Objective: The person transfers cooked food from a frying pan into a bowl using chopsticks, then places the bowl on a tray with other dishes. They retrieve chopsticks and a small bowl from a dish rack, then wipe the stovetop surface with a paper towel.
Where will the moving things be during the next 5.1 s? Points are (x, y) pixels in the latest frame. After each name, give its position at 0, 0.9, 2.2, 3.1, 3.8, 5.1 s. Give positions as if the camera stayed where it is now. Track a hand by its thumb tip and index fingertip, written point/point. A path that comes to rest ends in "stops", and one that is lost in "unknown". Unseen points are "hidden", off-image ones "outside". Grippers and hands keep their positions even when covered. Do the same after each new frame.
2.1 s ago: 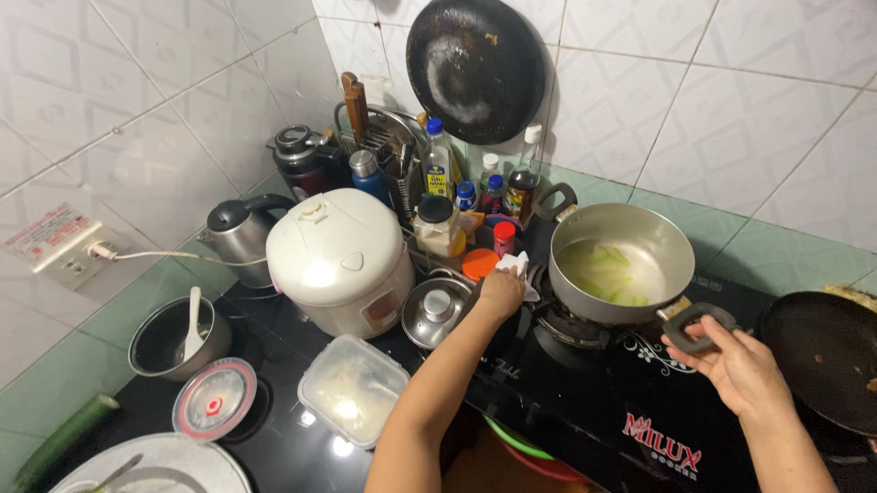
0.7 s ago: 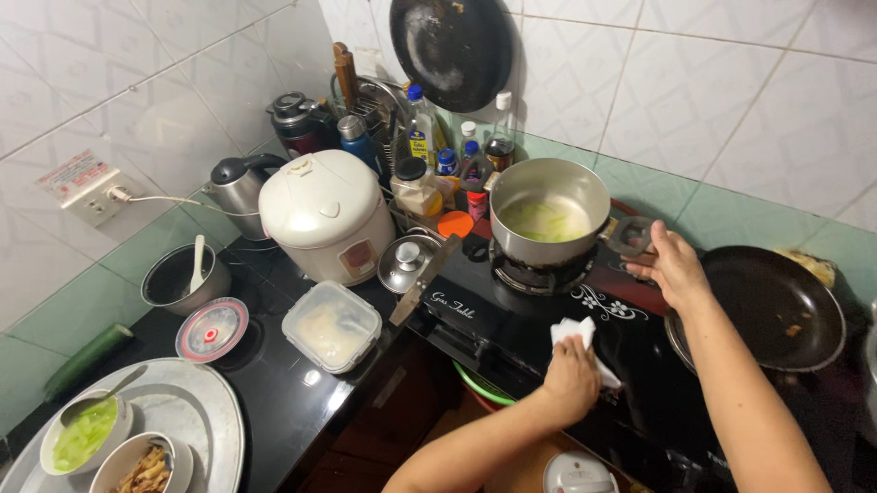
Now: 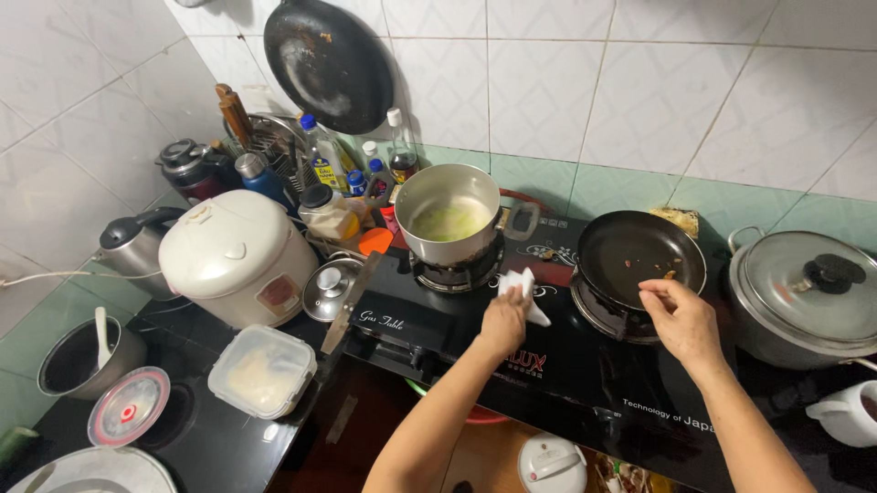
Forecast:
white paper towel: (521, 290) (528, 262) (536, 226) (567, 237) (618, 331) (543, 310)
small black frying pan with food scraps: (640, 260) (640, 260) (640, 260) (652, 243) (651, 231) (640, 268)
left hand: (518, 320)/(526, 296) (537, 280)/(537, 267) (542, 243)/(536, 221) (576, 256)/(584, 233) (625, 361)/(632, 324) (555, 329)/(545, 297)
right hand: (642, 295)/(644, 286) (542, 243)/(543, 242) (659, 278)/(661, 259) (693, 329)/(716, 289) (734, 304)/(734, 273) (758, 284)/(740, 252)

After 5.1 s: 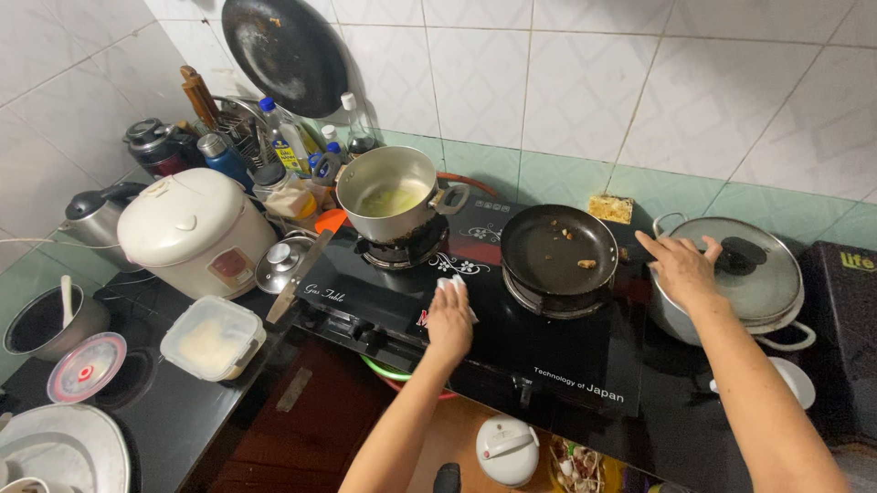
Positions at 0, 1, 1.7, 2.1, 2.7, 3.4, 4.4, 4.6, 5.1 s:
white paper towel: (454, 290) (586, 329) (598, 293) (582, 296) (607, 309) (639, 325) (613, 268) (612, 268) (678, 313)
small black frying pan with food scraps: (558, 251) (553, 241) (553, 241) (553, 241) (553, 241) (553, 241) (542, 232) (537, 228) (551, 204)
left hand: (464, 309)/(456, 278) (578, 354)/(592, 338) (492, 306)/(501, 294) (488, 307)/(498, 291) (496, 303)/(510, 288) (537, 300)/(551, 279) (696, 236)/(708, 206) (692, 239)/(698, 221) (666, 299)/(680, 290)
right hand: (653, 266)/(638, 235) (621, 309)/(619, 287) (619, 312)/(616, 290) (570, 318)/(575, 298) (471, 341)/(471, 318) (648, 362)/(638, 331) (615, 288)/(623, 276) (614, 288)/(622, 280) (681, 332)/(682, 331)

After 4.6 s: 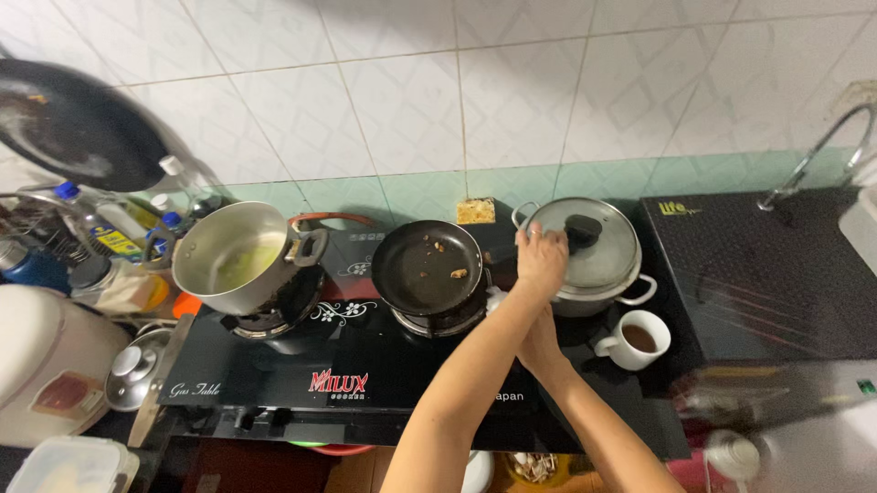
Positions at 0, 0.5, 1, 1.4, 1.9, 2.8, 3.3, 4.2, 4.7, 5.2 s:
white paper towel: (496, 299) (559, 326) (506, 251) (503, 222) (497, 214) (500, 219) (505, 280) (489, 332) (483, 375) (494, 338)
small black frying pan with food scraps: (426, 267) (431, 245) (441, 231) (451, 234) (449, 235) (449, 259) (438, 271) (398, 267) stops
left hand: (555, 256)/(556, 239) (545, 319)/(555, 308) (512, 314)/(487, 288) (496, 331)/(457, 289) (440, 326)/(420, 295) (350, 307)/(371, 278) (346, 296)/(355, 275) (424, 388)/(442, 355) (431, 404)/(453, 372) (386, 385)/(393, 353)
right hand: (502, 316)/(507, 307) (565, 344)/(566, 342) (517, 255)/(512, 252) (510, 228)/(511, 231) (499, 231)/(493, 229) (519, 226)/(504, 226) (516, 299)/(510, 287) (509, 352)/(487, 335) (481, 400)/(474, 379) (499, 365)/(489, 335)

